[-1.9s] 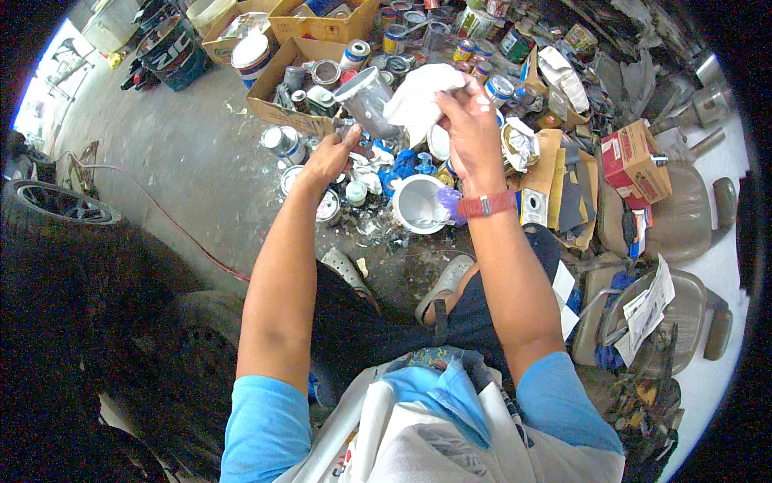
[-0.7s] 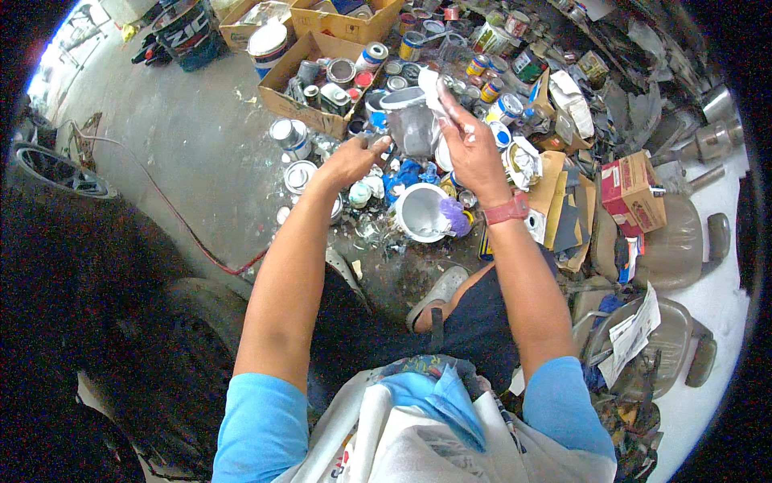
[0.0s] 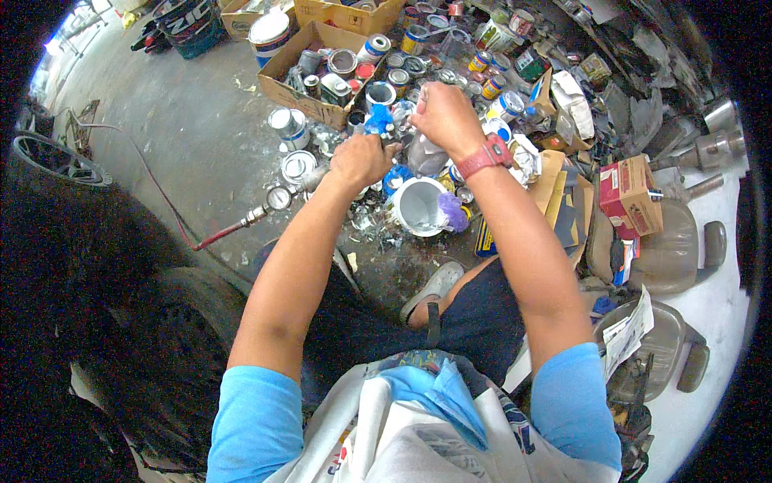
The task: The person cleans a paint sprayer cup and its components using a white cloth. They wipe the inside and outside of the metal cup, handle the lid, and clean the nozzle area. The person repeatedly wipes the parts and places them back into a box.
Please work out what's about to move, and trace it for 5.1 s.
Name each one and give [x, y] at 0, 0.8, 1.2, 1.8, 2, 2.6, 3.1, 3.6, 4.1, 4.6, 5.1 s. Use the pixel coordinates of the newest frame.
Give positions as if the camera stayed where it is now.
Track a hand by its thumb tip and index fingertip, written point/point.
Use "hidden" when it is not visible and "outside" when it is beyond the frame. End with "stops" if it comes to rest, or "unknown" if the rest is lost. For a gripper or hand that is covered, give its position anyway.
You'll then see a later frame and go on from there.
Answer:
metal spray gun with cup and air hose: [410, 147] [416, 148] [410, 154] [415, 151] [422, 149] [423, 159] [421, 165] [426, 162] [428, 161] [434, 156] [423, 127]
crumpled white wiping rag: [422, 103] [460, 139] [430, 145] [452, 162] [473, 139] [473, 150] [450, 151] [480, 152] [456, 145] [457, 141] [516, 150]
left hand: [399, 148]/[370, 154] [406, 146]/[375, 149] [404, 152]/[377, 153] [401, 147]/[379, 142] [404, 145]/[381, 141] [414, 157]/[393, 148] [414, 162]/[394, 155] [407, 156]/[395, 146] [406, 152]/[393, 141] [411, 149]/[398, 134] [386, 134]/[380, 115]
right hand: [416, 113]/[423, 110] [476, 154]/[469, 141] [432, 144]/[445, 141] [460, 168]/[464, 154] [486, 157]/[484, 142] [468, 153]/[468, 143] [470, 171]/[461, 161] [485, 156]/[477, 146] [477, 149]/[468, 146] [485, 149]/[482, 136] [507, 140]/[513, 136]

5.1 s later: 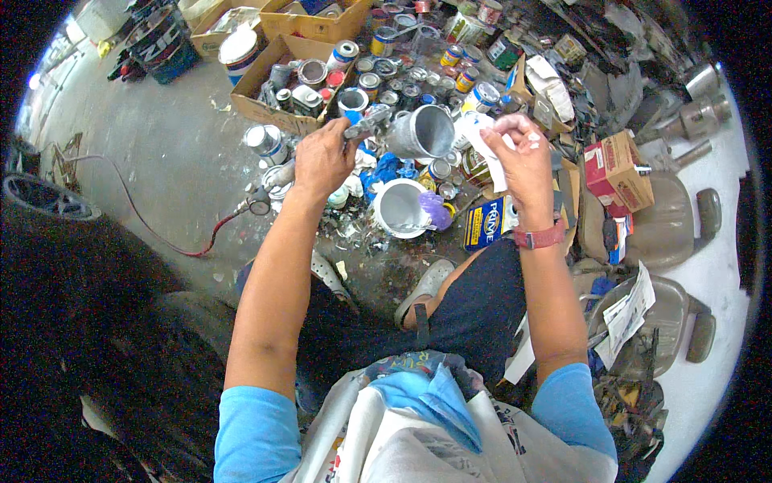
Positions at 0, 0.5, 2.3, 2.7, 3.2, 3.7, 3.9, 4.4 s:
metal spray gun with cup and air hose: [392, 130] [392, 128] [396, 132] [391, 124] [383, 137] [374, 133] [369, 122] [357, 112]
crumpled white wiping rag: [487, 142] hidden hidden [437, 152] [463, 88] [401, 83] [412, 121] [373, 130]
left hand: [355, 141]/[348, 123] [350, 146]/[348, 129] [350, 148]/[350, 127] [355, 134]/[343, 122] [356, 142]/[335, 161] [357, 142]/[337, 169] [351, 132]/[338, 161] [344, 130]/[334, 153]
right hand: [476, 133]/[482, 128] [418, 138]/[401, 136] [442, 206]/[442, 170] [450, 159]/[426, 138] [461, 102]/[466, 76] [415, 104]/[408, 79] [416, 121]/[410, 102] [387, 147]/[371, 115]

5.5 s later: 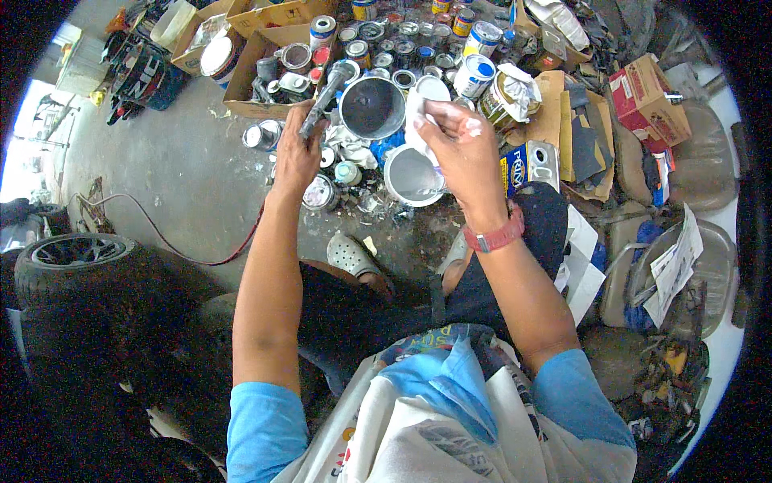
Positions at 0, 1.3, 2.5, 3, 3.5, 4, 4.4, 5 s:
metal spray gun with cup and air hose: [347, 101] [387, 133] [264, 207] stops
crumpled white wiping rag: [419, 124] [423, 152] [594, 161] [569, 146] [516, 88] stops
large white cloth: hidden hidden hidden hidden hidden [552, 284] [528, 289] [604, 273]
left hand: [322, 123]/[315, 105] [332, 149]/[341, 125] [273, 222]/[274, 225] [274, 232]/[267, 232] [256, 275]/[246, 278] [197, 205]/[193, 194] [519, 151]/[511, 127] [575, 277]/[577, 259]
right hand: [419, 116]/[418, 101] [392, 163]/[391, 140] [598, 160]/[598, 157] [571, 144]/[574, 142] [506, 94]/[518, 89] [579, 246]/[584, 244] [535, 289]/[531, 293] [623, 285]/[616, 266]

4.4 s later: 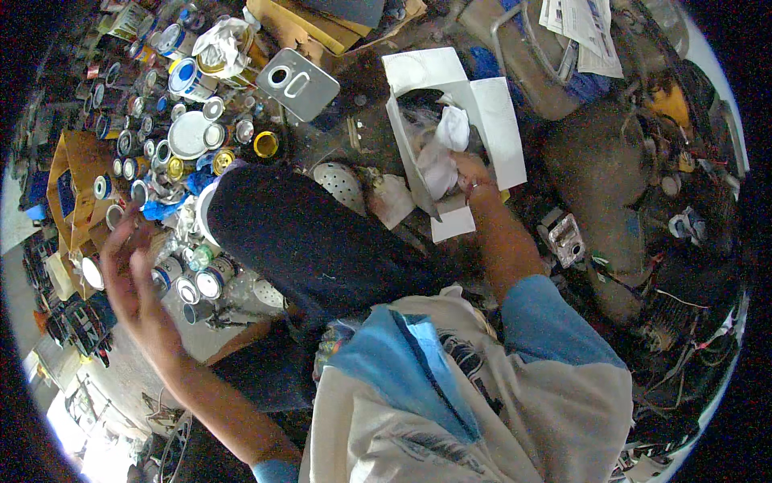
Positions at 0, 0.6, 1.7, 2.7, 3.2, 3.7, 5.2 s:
large white cloth: [442, 157] [453, 111] [379, 119] [417, 143] [290, 200] [311, 196] [363, 170]
thin metal cutting blade: hidden hidden [471, 154] [528, 13] [418, 120] [331, 159] hidden
left hand: [140, 247]/[133, 221] [431, 143]/[419, 118] [325, 98]/[344, 91] [380, 145]/[404, 111] [275, 190]/[285, 125] [302, 179]/[318, 116] [351, 152]/[378, 103]
right hand: [448, 151]/[452, 154] [499, 97]/[471, 81] [454, 147]/[454, 145] [503, 7]/[507, 15] [431, 145]/[428, 116] [375, 177]/[363, 161] [430, 168]/[435, 156]

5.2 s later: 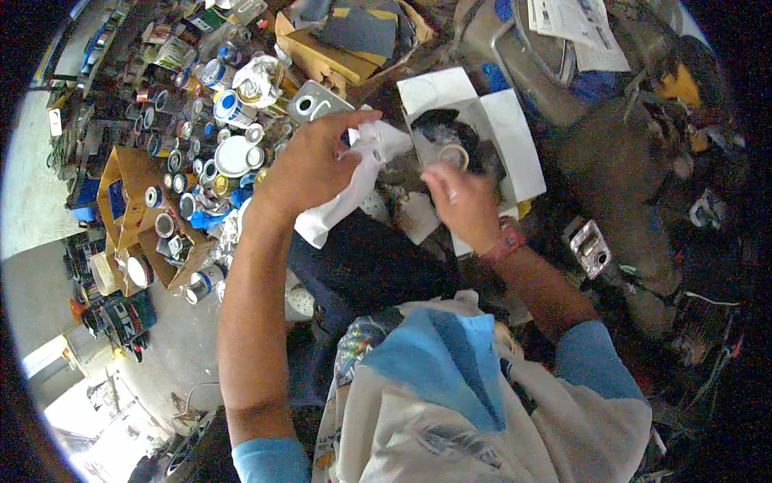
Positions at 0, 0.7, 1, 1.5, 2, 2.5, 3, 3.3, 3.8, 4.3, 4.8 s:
large white cloth: [358, 173] [377, 159] [357, 185] [388, 149] [375, 160] [385, 146] [385, 141] [397, 107] [392, 97] [399, 136] [408, 118]
thin metal cutting blade: hidden [421, 60] [392, 123] [408, 78] [395, 147] [409, 157] [408, 84] [454, 45] [429, 25] [413, 131] hidden
left hand: [349, 160]/[370, 119] [339, 177]/[370, 163] [355, 160]/[368, 148] [381, 171]/[401, 152] [373, 156]/[388, 125] [356, 143]/[377, 113] [363, 154]/[395, 114] [336, 174]/[377, 149] [405, 132]/[418, 111] [393, 143]/[406, 110] [403, 141]/[424, 112]
right hand: [426, 173]/[430, 163] [428, 73]/[422, 82] [400, 131]/[398, 139] [417, 92]/[416, 93] [432, 168]/[431, 155] [445, 179]/[435, 166] [417, 103]/[412, 105] [453, 59]/[454, 67] [436, 44]/[428, 50] [447, 149]/[446, 135] [468, 159]/[465, 159]

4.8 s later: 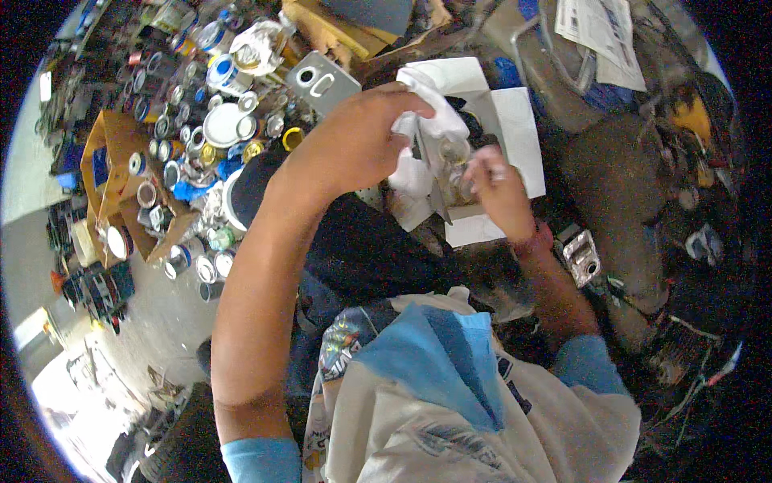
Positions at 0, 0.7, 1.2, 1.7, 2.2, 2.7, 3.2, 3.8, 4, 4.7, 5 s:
metal spray gun with cup and air hose: [214, 292] [214, 292] [214, 292] [214, 292] [214, 292] [214, 292] [214, 292] [228, 301] [234, 308] [220, 306] [224, 298]
large white cloth: [425, 127] [473, 123] [445, 127] [445, 127] [445, 127] [445, 127] hidden hidden hidden hidden hidden
small cut piece of white cloth: hidden [422, 165] [315, 100] [319, 94] [248, 93] [287, 132] [242, 131] [256, 313] [270, 317] [248, 329] [250, 324]
blue and yellow PRIME thinner can: [323, 83] [323, 83] [323, 83] [323, 83] [323, 83] [309, 74] [199, 110] [113, 277] [122, 302] [146, 351] [150, 347]
left hand: [408, 142]/[436, 114] [407, 163]/[428, 141] [316, 80]/[319, 55] [269, 62]/[269, 43] [230, 90]/[238, 88] [279, 131]/[283, 128] [234, 142]/[233, 125] [239, 313]/[242, 319] [256, 317]/[252, 325] [235, 331]/[233, 330] [238, 324]/[234, 325]
right hand: [471, 164]/[467, 164] [491, 134]/[482, 127] [503, 169]/[507, 169] [340, 92]/[342, 80] [340, 88]/[385, 52] [328, 89]/[364, 48] [265, 77]/[240, 5] [119, 242]/[67, 203] [128, 278]/[82, 239] [164, 323]/[124, 333] [176, 321]/[132, 335]

